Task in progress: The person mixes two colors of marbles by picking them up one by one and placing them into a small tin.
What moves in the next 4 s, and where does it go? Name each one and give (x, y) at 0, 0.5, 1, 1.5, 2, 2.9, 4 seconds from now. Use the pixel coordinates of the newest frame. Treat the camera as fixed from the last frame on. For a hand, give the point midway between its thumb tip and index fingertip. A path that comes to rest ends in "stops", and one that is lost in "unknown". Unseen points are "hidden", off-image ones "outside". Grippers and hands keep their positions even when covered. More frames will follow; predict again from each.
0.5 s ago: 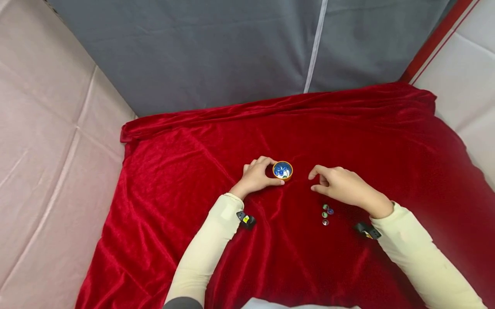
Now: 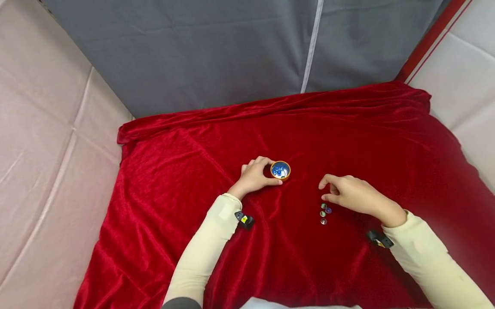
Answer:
blue glass marble: (329, 210) (329, 210) (329, 210) (329, 210) (329, 210) (332, 197) (312, 172)
right hand: (324, 195) (329, 203) (333, 210) (331, 213) (332, 214) (334, 200) (315, 176)

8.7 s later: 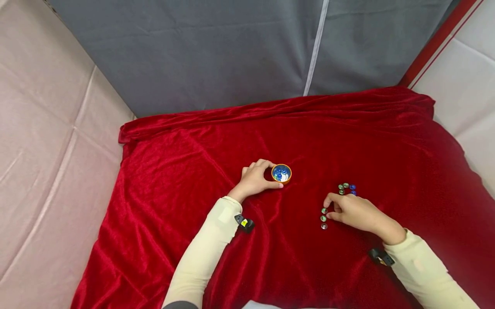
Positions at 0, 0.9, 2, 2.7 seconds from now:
green glass marble: (324, 210) (323, 210) (321, 191) (309, 176)
right hand: (329, 214) (328, 213) (324, 195) (312, 180)

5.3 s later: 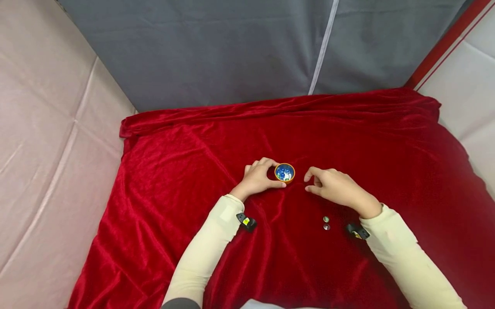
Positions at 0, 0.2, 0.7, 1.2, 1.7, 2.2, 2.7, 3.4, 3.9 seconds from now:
green glass marble: (326, 219) (326, 219) (326, 219) (326, 219) (326, 219) (326, 219) (325, 219) (326, 215) (328, 204)

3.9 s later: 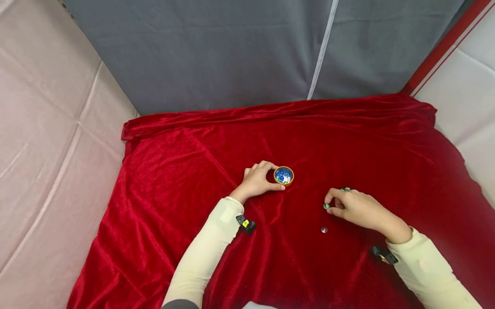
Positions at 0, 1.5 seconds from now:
green glass marble: (326, 206) (299, 170)
right hand: (329, 209) (303, 172)

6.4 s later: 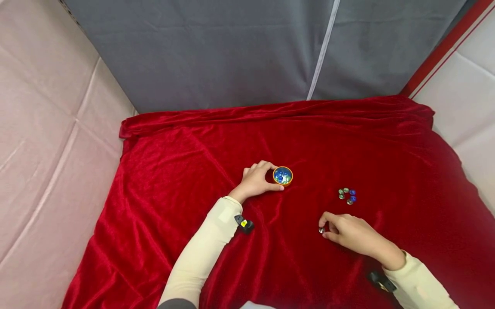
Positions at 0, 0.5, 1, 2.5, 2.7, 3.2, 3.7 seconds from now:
dark green glass marble: (321, 230) (323, 221) (314, 205) (288, 174) hidden hidden hidden
right hand: (324, 233) (326, 223) (317, 208) (289, 176) (289, 175) (300, 178) (313, 183)

